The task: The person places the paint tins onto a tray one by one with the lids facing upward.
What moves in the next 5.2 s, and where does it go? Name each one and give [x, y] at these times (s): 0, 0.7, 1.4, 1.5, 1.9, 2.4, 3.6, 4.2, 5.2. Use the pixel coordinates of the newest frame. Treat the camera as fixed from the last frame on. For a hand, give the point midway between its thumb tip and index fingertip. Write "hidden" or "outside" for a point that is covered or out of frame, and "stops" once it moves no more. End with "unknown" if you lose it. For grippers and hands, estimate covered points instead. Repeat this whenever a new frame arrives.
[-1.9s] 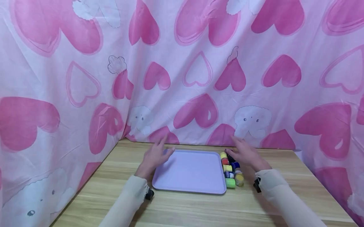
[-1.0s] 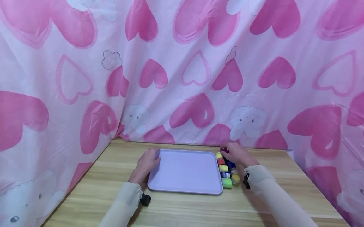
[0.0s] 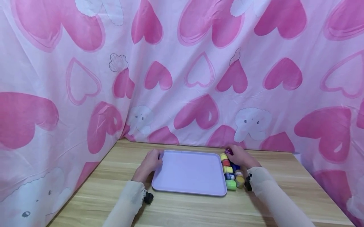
purple paint tin: [229, 151] [228, 147] [224, 150] [223, 150] [215, 155] stops
right hand: [226, 153] [226, 148] [222, 151] [220, 152] [214, 157] [213, 156] [222, 150] [223, 156] [223, 155]

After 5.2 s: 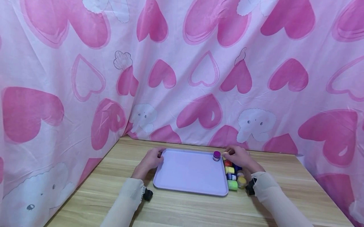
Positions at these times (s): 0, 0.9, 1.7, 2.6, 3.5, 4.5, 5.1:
yellow paint tin: [226, 155] [223, 150] [216, 150] [210, 153] stops
right hand: [225, 155] [223, 149] [217, 150] [211, 155] [211, 154] [230, 152] [233, 156]

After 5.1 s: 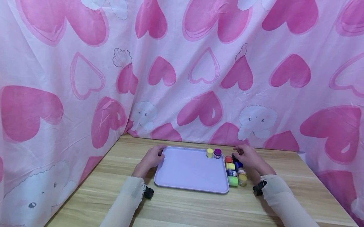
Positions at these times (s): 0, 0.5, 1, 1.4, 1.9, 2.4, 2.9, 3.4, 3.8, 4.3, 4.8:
black paint tin: [235, 158] [237, 155] [236, 155] [237, 153] [236, 151] [231, 150] [223, 148] [217, 147] [212, 147] [208, 146] [205, 147]
right hand: [234, 153] [233, 156] [234, 158] [233, 157] [233, 153] [230, 152] [223, 149] [218, 148] [213, 149] [208, 148] [206, 147]

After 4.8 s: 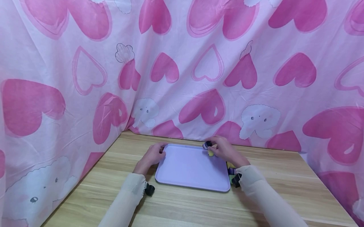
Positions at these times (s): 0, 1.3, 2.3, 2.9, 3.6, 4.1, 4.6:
right hand: [208, 146] [206, 150] [226, 151] [230, 155] stops

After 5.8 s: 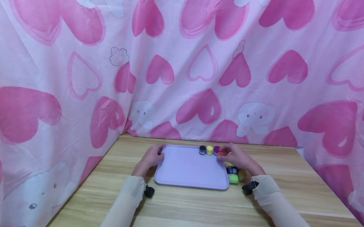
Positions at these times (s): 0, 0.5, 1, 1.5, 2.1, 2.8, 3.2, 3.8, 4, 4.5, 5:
yellow paint tin: [229, 164] [229, 164] [229, 164] [229, 164] [229, 164] [229, 162] [229, 160] [231, 158] [230, 157] [229, 155] [227, 154]
right hand: [219, 156] [219, 157] [218, 157] [219, 156] [228, 154] [227, 161] [227, 159] [228, 160] [228, 158] [228, 153] [227, 152]

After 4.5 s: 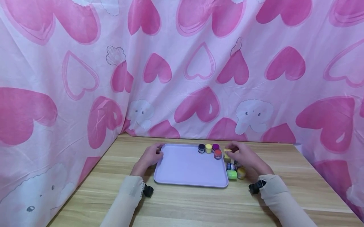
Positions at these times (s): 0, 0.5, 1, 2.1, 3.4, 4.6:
yellow paint tin: [227, 153] [226, 152] [224, 150] [214, 152] [210, 153] [210, 154]
right hand: [227, 151] [226, 150] [225, 149] [213, 154] [211, 154] [229, 151]

